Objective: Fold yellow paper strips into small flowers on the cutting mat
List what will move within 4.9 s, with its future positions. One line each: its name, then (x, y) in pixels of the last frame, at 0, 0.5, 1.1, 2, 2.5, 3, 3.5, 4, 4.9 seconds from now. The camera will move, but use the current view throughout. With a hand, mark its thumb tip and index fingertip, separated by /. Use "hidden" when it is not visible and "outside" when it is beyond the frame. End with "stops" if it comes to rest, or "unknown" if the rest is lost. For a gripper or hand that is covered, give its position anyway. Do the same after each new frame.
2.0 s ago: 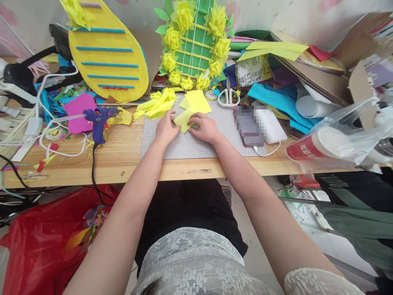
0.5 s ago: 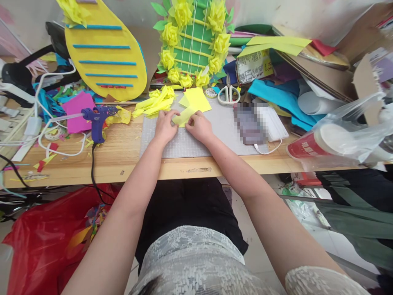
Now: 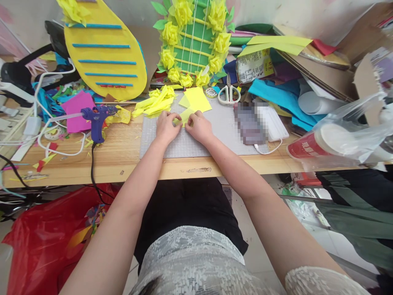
folded yellow paper piece: (184, 117) (184, 119) (185, 118) (189, 117) (193, 122) (186, 115) (188, 120) (189, 116) (188, 114)
left hand: (181, 124)/(182, 121) (183, 125)/(182, 124) (182, 126)/(182, 124) (178, 120)/(184, 111) (186, 114)/(186, 105) (175, 119)/(180, 111) (185, 124)/(189, 118) (186, 122)/(186, 111) (184, 121)/(184, 110)
right hand: (187, 124)/(187, 124) (187, 125)/(186, 117) (189, 126)/(189, 117) (201, 117)/(199, 105) (200, 111)/(199, 102) (201, 124)/(194, 116) (195, 128)/(190, 116) (194, 126)/(190, 116) (193, 122)/(191, 115)

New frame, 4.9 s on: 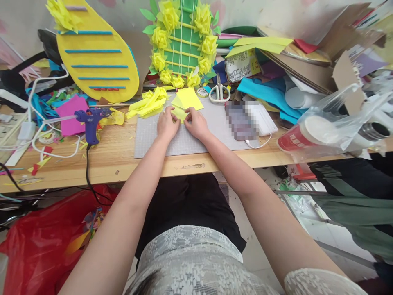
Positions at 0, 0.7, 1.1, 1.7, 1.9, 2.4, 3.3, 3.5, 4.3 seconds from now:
left hand: (177, 121)/(177, 110) (180, 121)/(181, 122) (180, 121)/(180, 121) (182, 121)/(180, 121) (177, 121)/(179, 121) (175, 120)/(177, 119) (173, 125)/(175, 124) stops

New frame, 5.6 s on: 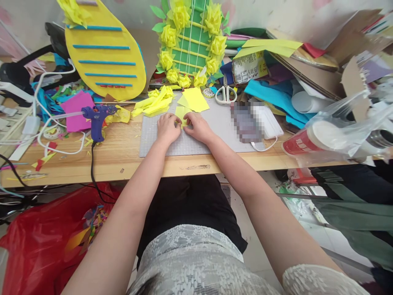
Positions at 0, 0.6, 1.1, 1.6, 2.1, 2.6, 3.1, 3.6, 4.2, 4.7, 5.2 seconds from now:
left hand: (179, 125)/(181, 125) (172, 123)/(178, 110) (172, 126)/(181, 114) (177, 128)/(182, 116) (180, 122)/(179, 112) (175, 125)/(178, 116) (175, 129)/(178, 122) (174, 130)/(176, 124) (174, 131)/(177, 125) stops
right hand: (184, 128)/(183, 122) (196, 119)/(193, 112) (195, 120)/(189, 108) (195, 120)/(188, 110) (186, 123)/(176, 112) (191, 125)/(182, 120) (182, 125)/(181, 128) (184, 125)/(181, 122) stops

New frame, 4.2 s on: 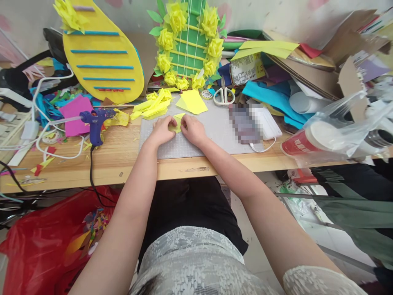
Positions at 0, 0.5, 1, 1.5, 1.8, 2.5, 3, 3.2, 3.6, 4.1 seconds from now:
left hand: (172, 133)/(176, 128) (176, 129)/(178, 128) (178, 130)/(177, 129) (180, 130)/(177, 129) (173, 131)/(174, 125) (178, 130)/(182, 128) (182, 127)/(183, 122) (184, 127)/(184, 119) (182, 128)/(184, 121) (180, 127)/(183, 121)

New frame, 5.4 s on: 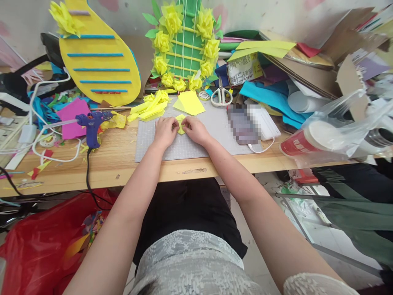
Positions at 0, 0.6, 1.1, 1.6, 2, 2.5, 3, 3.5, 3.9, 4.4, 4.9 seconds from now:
left hand: (177, 128)/(179, 128) (179, 128)/(179, 129) (179, 128)/(179, 130) (179, 132)/(178, 129) (180, 132)/(178, 129) (181, 133)/(178, 129) (181, 133)/(179, 127) (181, 133)/(173, 128) (181, 133)/(171, 123) (180, 133)/(170, 122) (164, 125)/(166, 116)
right hand: (185, 128)/(181, 126) (186, 128)/(182, 127) (185, 129)/(182, 129) (184, 129)/(181, 130) (184, 129)/(180, 129) (181, 129)/(182, 128) (181, 129)/(182, 128) (181, 130)/(182, 128) (178, 130)/(179, 124) (175, 117)/(177, 112) (189, 126)/(184, 121)

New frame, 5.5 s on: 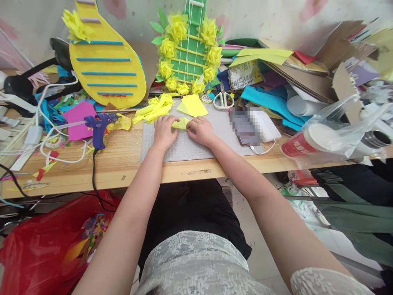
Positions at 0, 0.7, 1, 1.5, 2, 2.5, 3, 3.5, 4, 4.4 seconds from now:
left hand: (175, 131)/(180, 123) (175, 127)/(173, 117) (173, 128)/(172, 119) (173, 129)/(175, 125) (175, 128)/(177, 129) (175, 128)/(177, 129) (182, 128)/(178, 128) (172, 130)/(168, 117) (182, 123)/(189, 116) (181, 120)/(189, 116)
right hand: (189, 129)/(186, 131) (187, 126)/(187, 119) (187, 128)/(186, 121) (188, 126)/(185, 125) (187, 126)/(185, 126) (186, 127)/(185, 125) (190, 127)/(186, 124) (188, 127)/(187, 122) (202, 120)/(200, 114) (204, 119)/(203, 113)

